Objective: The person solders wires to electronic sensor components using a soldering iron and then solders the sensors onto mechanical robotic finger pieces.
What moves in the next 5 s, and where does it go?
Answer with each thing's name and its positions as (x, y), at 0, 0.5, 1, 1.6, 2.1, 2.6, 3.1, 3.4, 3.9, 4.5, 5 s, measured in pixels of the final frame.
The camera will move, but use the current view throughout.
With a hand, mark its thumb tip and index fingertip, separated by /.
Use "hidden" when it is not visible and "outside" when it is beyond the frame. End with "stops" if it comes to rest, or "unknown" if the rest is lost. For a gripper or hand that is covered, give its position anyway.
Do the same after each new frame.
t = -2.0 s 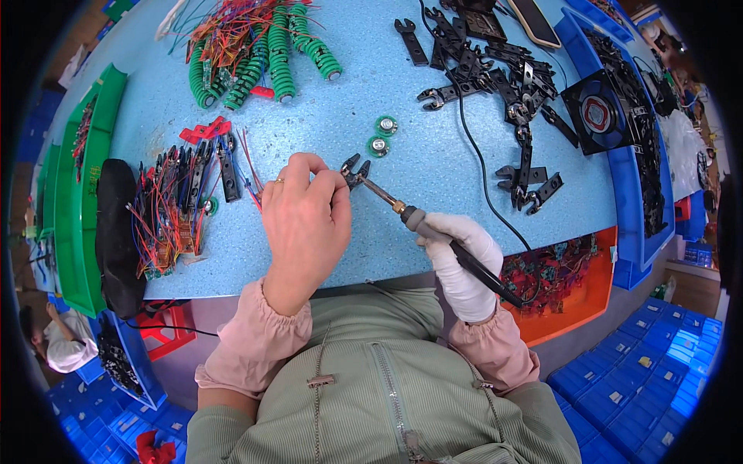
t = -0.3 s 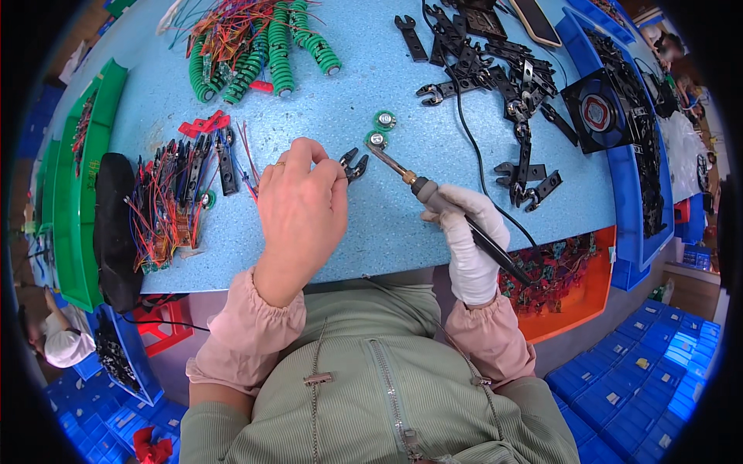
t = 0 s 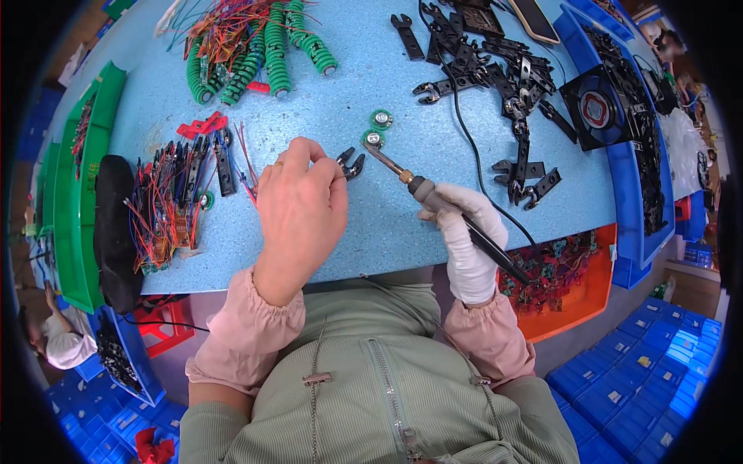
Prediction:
soldering iron: (441, 205) hidden hidden (438, 206) (449, 195) (466, 115) (422, 94) (418, 139) (432, 149) (429, 103) (418, 106)
black forked finger piece with wired board: (347, 167) (347, 167) (347, 167) (352, 170) (351, 172) (352, 178) (326, 165) (234, 160) stops
black forked finger piece: (435, 90) (435, 90) (435, 90) (435, 90) (435, 90) (435, 90) (417, 114) (407, 169) (411, 169) (364, 183) (364, 183)
round green sensor: (373, 139) (373, 139) (373, 139) (373, 139) (373, 139) (373, 139) (373, 139) (373, 139) (363, 143) (334, 159) (334, 159)
left hand: (330, 181)/(331, 179) (327, 182)/(328, 180) (328, 179)/(328, 181) (341, 189)/(341, 178) (335, 199)/(333, 194) (338, 203)/(337, 205) (318, 202)/(316, 182) (248, 185)/(224, 156) (356, 161)/(357, 134) (208, 83)/(215, 73) (197, 36)/(196, 36)

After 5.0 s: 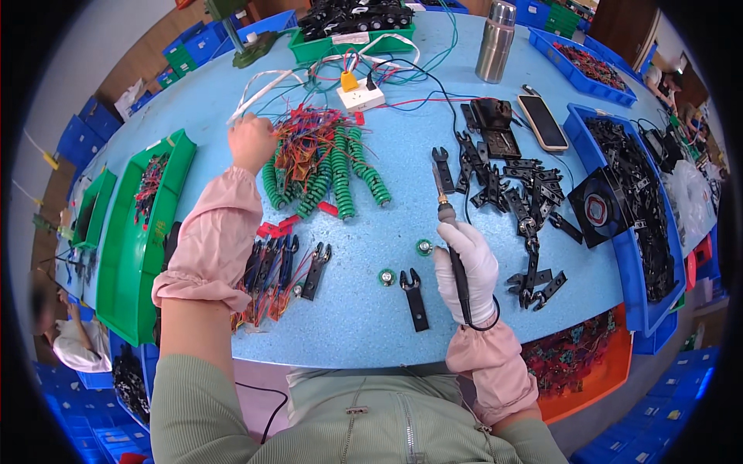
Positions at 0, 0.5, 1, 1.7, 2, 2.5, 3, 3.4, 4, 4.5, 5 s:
soldering iron: (450, 237) (450, 238) (450, 239) (458, 244) (405, 250) (401, 223) (403, 224) (388, 219) (410, 220) (388, 264) (413, 250)
small circuit board with red and blue wires: hidden (258, 97) (231, 24) (363, 282) (370, 289) (366, 293) (375, 285) (375, 287) (369, 282) (367, 280) (369, 273)
left hand: (266, 137)/(265, 136) (261, 107)/(257, 114) (208, 21)/(211, 31) (354, 281)/(358, 271) (360, 286)/(365, 269) (348, 282)/(346, 262) (370, 303)/(369, 296) (371, 309)/(374, 303) (362, 305)/(366, 295) (368, 305)/(373, 295) (370, 295)/(371, 291)

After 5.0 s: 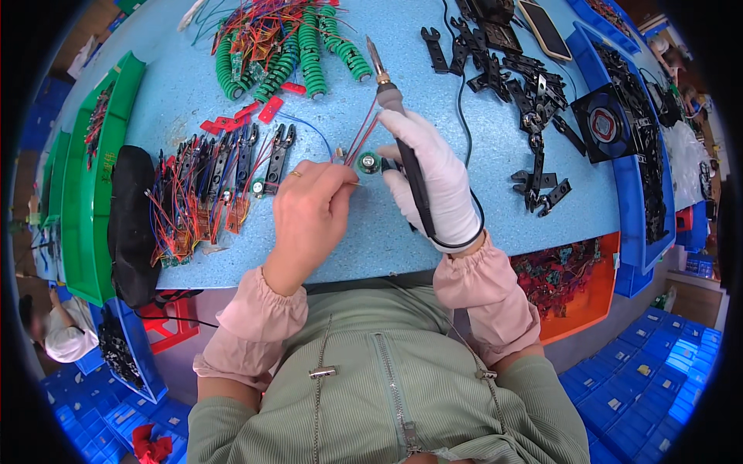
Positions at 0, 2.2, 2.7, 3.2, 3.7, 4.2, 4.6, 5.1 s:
soldering iron: (401, 130) (447, 218) (446, 218) (444, 218) (442, 218) (445, 218) (446, 219) (460, 212)
small circuit board with red and blue wires: (345, 162) (348, 181) stops
right hand: (389, 183)/(374, 121) (447, 228)/(443, 207) (444, 230)/(439, 211) (444, 232)/(440, 213) (440, 238)/(437, 220) (441, 237)/(439, 221) (444, 239)/(440, 221) (457, 231)/(455, 209)

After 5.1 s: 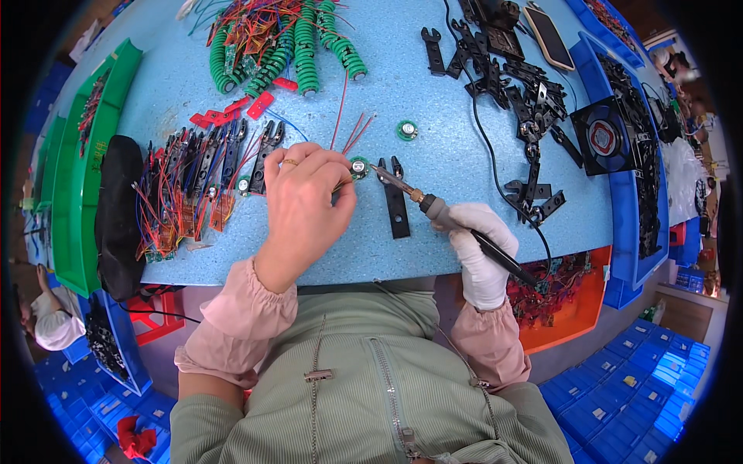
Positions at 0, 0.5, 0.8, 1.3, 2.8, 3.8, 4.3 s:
soldering iron: (450, 220) (452, 216) (442, 204) (356, 139) (396, 259) (419, 232) (431, 217)
small circuit board with red and blue wires: (338, 186) (338, 185) (339, 188) (331, 165) (338, 153) stops
left hand: (341, 184)/(343, 185) (340, 184)/(343, 186) (340, 185)/(343, 184) (336, 199)/(343, 191) (336, 189)/(339, 188) unknown
right hand: (446, 239)/(445, 217) (447, 235)/(448, 211) (421, 236)/(429, 200) (366, 175)/(337, 132) (381, 270)/(384, 246) unknown

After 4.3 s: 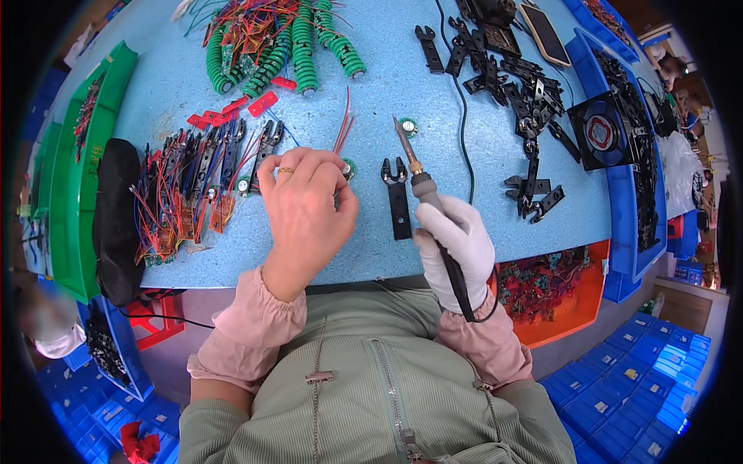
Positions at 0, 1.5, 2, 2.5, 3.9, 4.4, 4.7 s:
soldering iron: (433, 215) (404, 253) (406, 255) (419, 244) (438, 152) stops
right hand: (409, 236)/(413, 209) (394, 262)/(395, 242) (396, 263)/(396, 241) (405, 256)/(404, 232) (413, 164)/(411, 149) (415, 168)/(413, 155) (414, 171)/(411, 157)

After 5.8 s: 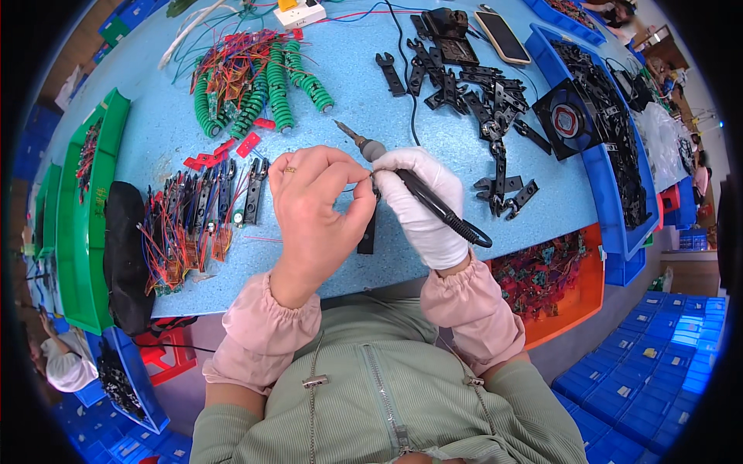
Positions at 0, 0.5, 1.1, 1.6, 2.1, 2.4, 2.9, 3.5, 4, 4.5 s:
soldering iron: (401, 173) (403, 190) (436, 225) (435, 234) (432, 232) (431, 233) (443, 217) (384, 210) (381, 207) (398, 199)
left hand: (359, 185)/(362, 182) (346, 170)/(341, 164) (338, 211)/(341, 210) (344, 212)/(347, 214) stops
right hand: (383, 182)/(376, 170) (384, 199)/(383, 189) (428, 239)/(431, 218) (430, 243)/(430, 224) (426, 241)/(427, 224) (427, 242)/(426, 224) (427, 230)/(435, 203) (355, 257)/(364, 210) (363, 240)/(361, 203) (378, 232)/(381, 191)

